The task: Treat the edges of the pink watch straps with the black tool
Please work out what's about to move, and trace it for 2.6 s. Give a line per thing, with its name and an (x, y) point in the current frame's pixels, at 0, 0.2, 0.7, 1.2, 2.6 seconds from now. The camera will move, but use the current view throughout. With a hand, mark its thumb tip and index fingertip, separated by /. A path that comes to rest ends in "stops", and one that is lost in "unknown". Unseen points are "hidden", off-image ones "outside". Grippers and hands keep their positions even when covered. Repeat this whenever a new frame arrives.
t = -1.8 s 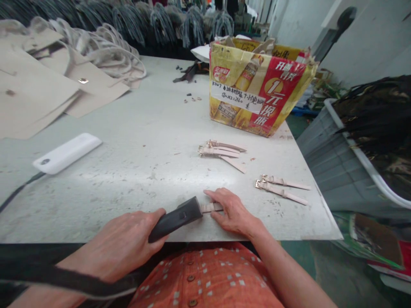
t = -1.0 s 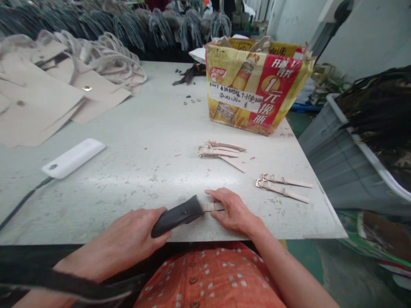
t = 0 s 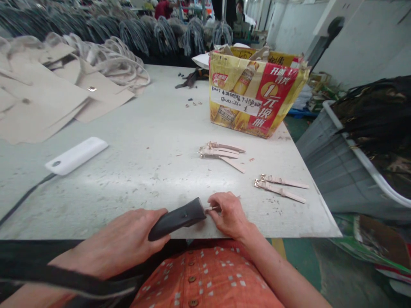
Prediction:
black handheld edge tool: (178, 219) (186, 214) (182, 215) (169, 220) (176, 214)
pink watch strap with buckle: (213, 209) (216, 207) (215, 208) (207, 217) (208, 218)
right hand: (210, 212)/(206, 209) (212, 213)/(206, 206) (212, 213)/(210, 211) (206, 219)/(203, 222) (213, 219)/(211, 227)

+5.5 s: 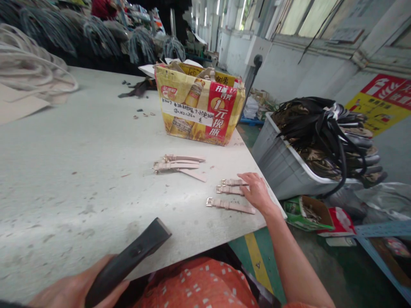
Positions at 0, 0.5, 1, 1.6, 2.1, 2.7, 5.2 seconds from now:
black handheld edge tool: hidden hidden (123, 267) (102, 285) outside outside hidden
pink watch strap with buckle: (239, 182) (236, 176) (173, 224) (153, 260) (149, 286) (141, 299) (239, 192)
right hand: (242, 187)/(235, 180) (231, 176)/(232, 175) (171, 209)/(174, 203) (148, 244)/(155, 233) (145, 258)/(153, 241) (144, 266)/(156, 243) (165, 227)/(162, 227)

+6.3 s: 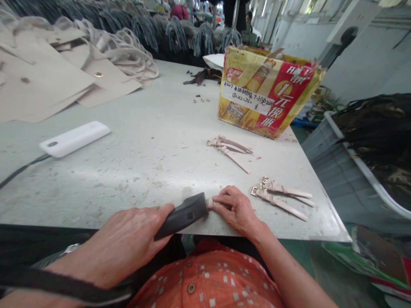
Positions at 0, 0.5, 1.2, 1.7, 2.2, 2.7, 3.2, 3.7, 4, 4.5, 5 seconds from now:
black handheld edge tool: (182, 216) (182, 215) (183, 211) (171, 210) (177, 201) (199, 202) (186, 203) (189, 194) (185, 198) (197, 199) (176, 192)
pink watch strap with buckle: (215, 204) (215, 202) (217, 204) (219, 204) (219, 204) (226, 205) (224, 203) (223, 201) (223, 201) (224, 202) (217, 204)
left hand: (163, 233)/(165, 229) (165, 229)/(167, 228) (166, 226)/(168, 222) (156, 218)/(160, 217) (167, 211)/(165, 214) (186, 214)/(182, 211) (175, 215)/(173, 212) (178, 207)/(175, 204) (175, 211)/(172, 208) (185, 212)/(183, 210) (170, 207)/(164, 207)
right hand: (209, 206)/(206, 207) (210, 206)/(207, 206) (215, 207)/(209, 210) (217, 210)/(210, 202) (216, 209)/(207, 203) (219, 212)/(211, 181) (218, 209)/(212, 184) (220, 207)/(213, 184) (220, 208)/(213, 186) (219, 207)/(214, 188) (220, 208)/(212, 209)

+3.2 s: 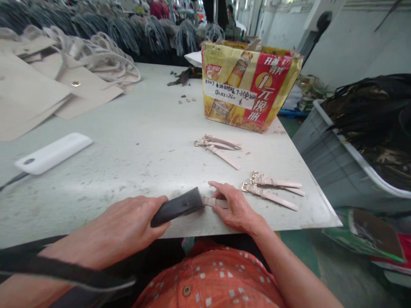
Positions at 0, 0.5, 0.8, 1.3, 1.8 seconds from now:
black handheld edge tool: (177, 207) (180, 198) (176, 202) (188, 201) (164, 197)
left hand: (166, 221)/(165, 217) (168, 212)/(167, 210) (165, 216)/(163, 214) (176, 216)/(175, 214) (158, 213)/(153, 214)
right hand: (212, 209)/(204, 185) (213, 207)/(205, 185) (213, 208)/(205, 187) (213, 207)/(206, 189) (213, 208)/(204, 210)

